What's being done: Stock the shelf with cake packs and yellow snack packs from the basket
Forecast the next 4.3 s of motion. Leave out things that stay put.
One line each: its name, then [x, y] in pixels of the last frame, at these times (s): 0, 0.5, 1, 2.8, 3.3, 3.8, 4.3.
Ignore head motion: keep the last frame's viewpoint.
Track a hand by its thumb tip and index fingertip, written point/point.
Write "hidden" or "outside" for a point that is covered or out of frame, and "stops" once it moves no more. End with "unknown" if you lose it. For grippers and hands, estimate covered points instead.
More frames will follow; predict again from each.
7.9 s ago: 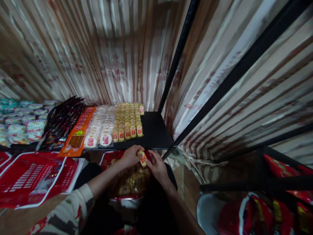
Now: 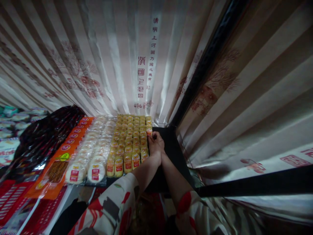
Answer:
small yellow cake pack with red label: hidden hidden hidden hidden [118, 223] outside outside
left hand: [167, 139]/[164, 137] [168, 142]/[165, 139] [170, 183]/[167, 167] unknown
right hand: [150, 137]/[151, 138] [153, 140]/[151, 137] [163, 170]/[160, 161] unknown

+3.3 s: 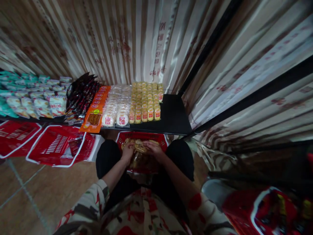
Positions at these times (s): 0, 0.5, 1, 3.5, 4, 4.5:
small yellow cake pack with red label: [140, 148] [151, 150] [161, 156] [162, 100] stops
right hand: [146, 145]/[142, 143] [158, 154]/[156, 148] [166, 152]/[165, 154] [162, 106]/[160, 103] unknown

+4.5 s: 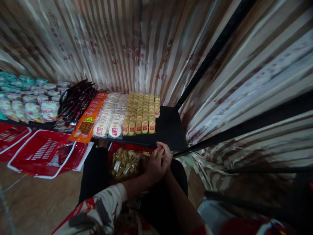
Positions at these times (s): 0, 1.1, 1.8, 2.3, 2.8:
right hand: [159, 149]/[157, 143] [150, 157]/[149, 157] unknown

